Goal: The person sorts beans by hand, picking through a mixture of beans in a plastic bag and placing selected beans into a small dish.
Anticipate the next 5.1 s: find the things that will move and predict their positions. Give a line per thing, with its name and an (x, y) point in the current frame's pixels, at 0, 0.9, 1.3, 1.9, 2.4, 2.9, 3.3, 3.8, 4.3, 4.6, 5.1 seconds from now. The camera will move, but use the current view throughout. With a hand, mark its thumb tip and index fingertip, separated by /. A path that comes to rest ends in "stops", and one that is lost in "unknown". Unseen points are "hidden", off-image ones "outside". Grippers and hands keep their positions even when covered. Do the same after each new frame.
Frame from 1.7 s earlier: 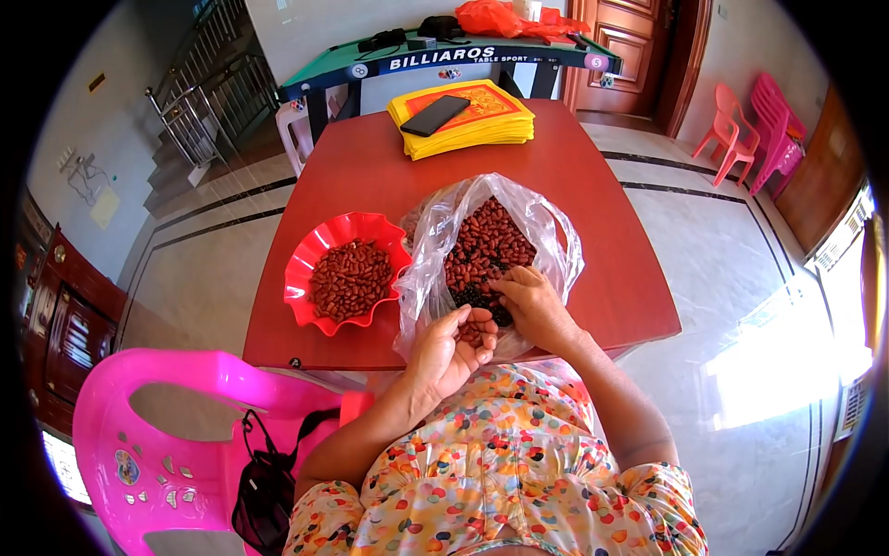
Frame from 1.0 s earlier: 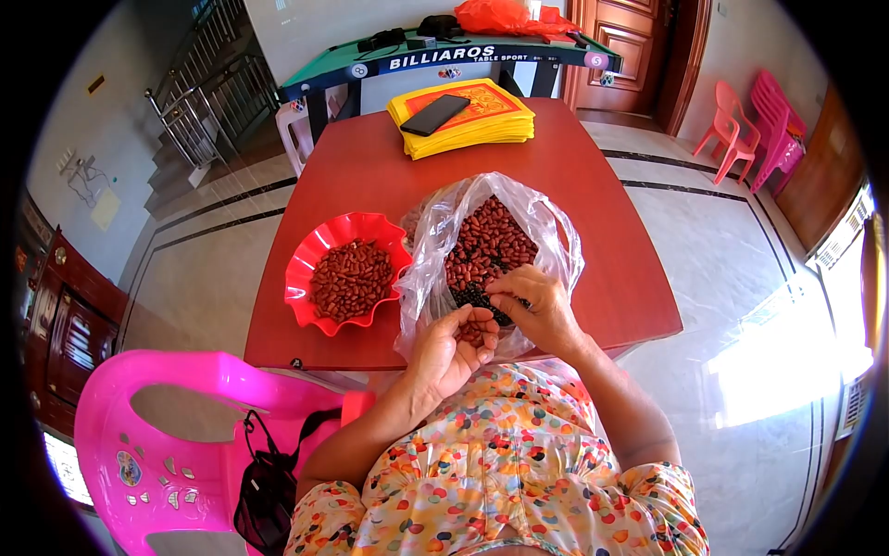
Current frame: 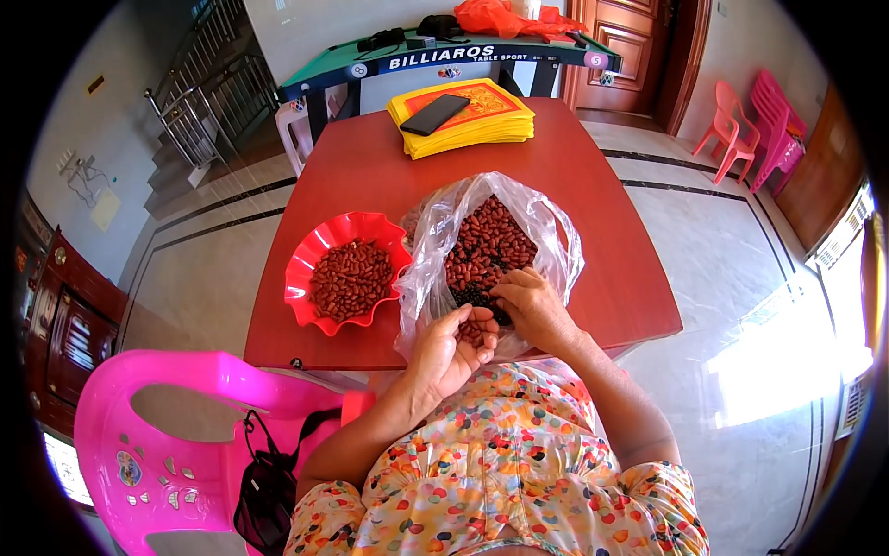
right hand: (503, 304)/(495, 292) (489, 313)/(487, 304) (499, 309)/(492, 296) (500, 304)/(496, 296) (492, 301)/(489, 297) (500, 294)/(496, 283) (496, 301)/(488, 272) (498, 300)/(491, 291) (489, 315)/(483, 304) (523, 276)/(522, 270) (509, 298)/(502, 281)

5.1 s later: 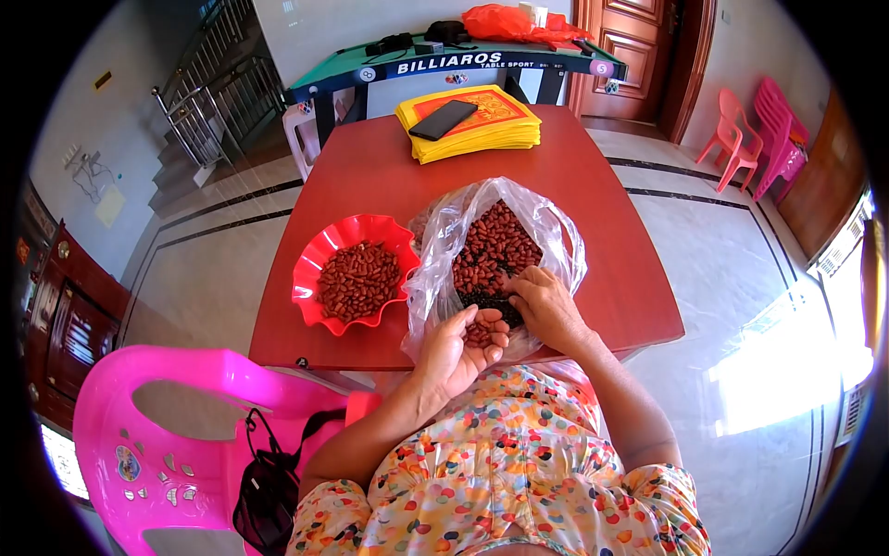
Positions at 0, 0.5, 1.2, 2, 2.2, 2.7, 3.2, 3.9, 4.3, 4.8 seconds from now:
handful of red beans: (478, 334) (478, 334) (461, 310) hidden hidden hidden hidden hidden hidden hidden
left hand: (470, 305)/(495, 314) (470, 306)/(494, 315) (456, 273)/(479, 294) (447, 270)/(454, 260) (489, 326)/(492, 315) (446, 331)/(437, 327) (450, 331)/(443, 323) (446, 327)/(439, 320) (437, 282)/(440, 275) (408, 260)/(409, 252)
right hand: (515, 301)/(508, 284) (513, 294)/(511, 283) (520, 287)/(516, 282) (526, 356)/(514, 315) (527, 351)/(521, 323) (523, 351)/(518, 326) (519, 349)/(514, 328) (514, 351)/(511, 332) (516, 350)/(510, 335) (517, 339)/(515, 330)

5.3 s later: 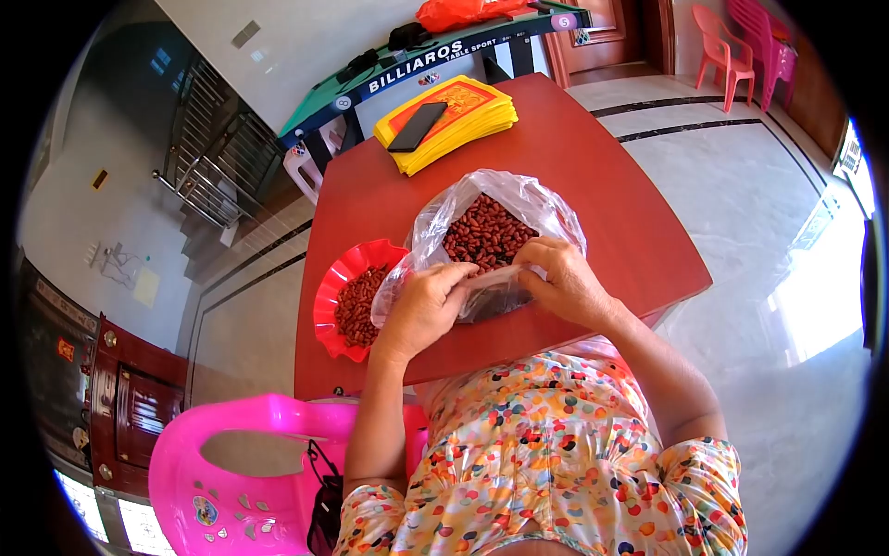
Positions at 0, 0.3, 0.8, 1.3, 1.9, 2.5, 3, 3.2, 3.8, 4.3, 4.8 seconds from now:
left hand: (468, 291)/(475, 264) (457, 261)/(470, 249) (439, 274)/(463, 246) (420, 244)/(434, 226) (439, 259)/(439, 248) unknown
right hand: (523, 277)/(520, 268) (529, 253)/(528, 249) (535, 239)/(534, 246) (533, 240)/(534, 252) (525, 250)/(529, 249) (523, 281)/(531, 281) (533, 317)/(520, 311) (527, 347)/(520, 338) (530, 336)/(523, 334) (527, 340)/(520, 330) (482, 271)/(478, 255)

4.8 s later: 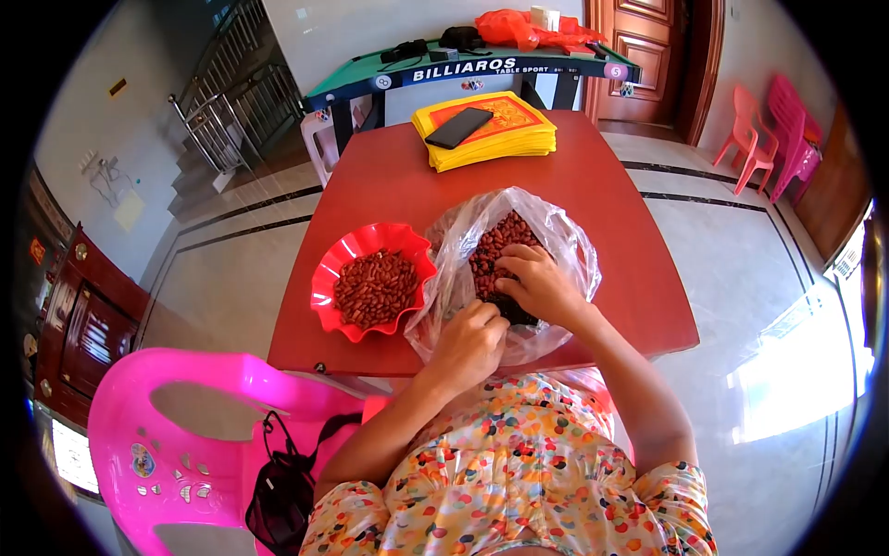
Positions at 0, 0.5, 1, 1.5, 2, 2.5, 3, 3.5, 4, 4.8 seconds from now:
left hand: (501, 334)/(502, 327) (477, 336)/(478, 333) (489, 317)/(504, 321) (484, 316)/(509, 322) stops
right hand: (502, 282)/(500, 265) (511, 307)/(499, 300) (530, 297)/(524, 279) (524, 302)/(522, 292) (520, 309)/(518, 299) (540, 288)/(534, 283) (536, 293)/(531, 287) stops

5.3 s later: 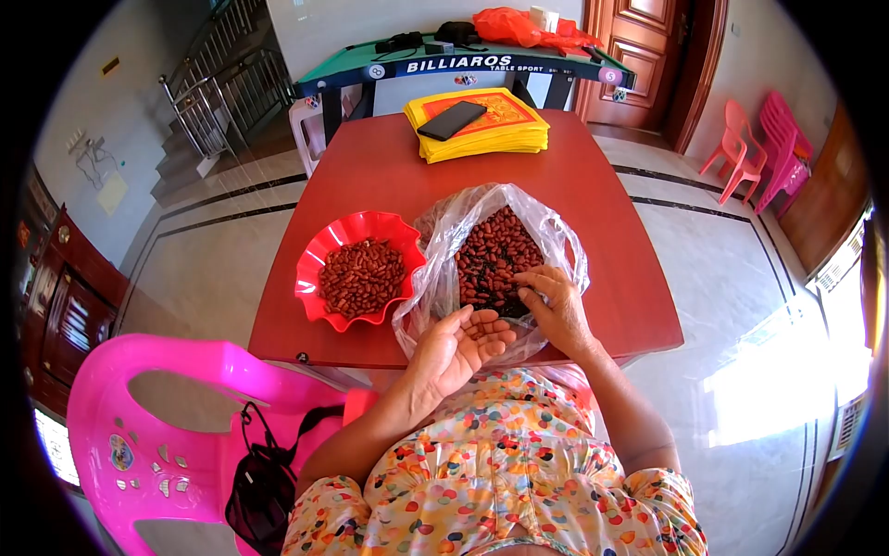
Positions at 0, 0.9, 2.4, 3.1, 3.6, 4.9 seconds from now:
right hand: (523, 296)/(517, 277) (518, 296)/(518, 288) (515, 301)/(513, 288) (508, 308)/(504, 293) (505, 314)/(495, 290) (516, 299)/(511, 286)

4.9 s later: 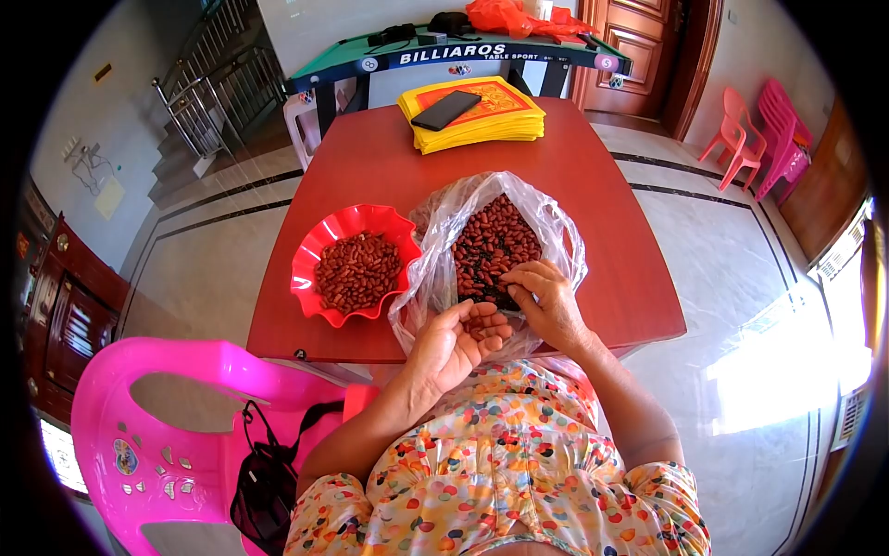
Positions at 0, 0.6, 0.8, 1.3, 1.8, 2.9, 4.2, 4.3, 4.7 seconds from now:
right hand: (514, 290)/(508, 277) (502, 311)/(495, 297) (502, 308)/(497, 297) (499, 305)/(498, 294) (526, 281)/(522, 266) (514, 294)/(508, 281) (503, 293)/(501, 281) (504, 291)/(505, 278) (512, 285)/(505, 272)

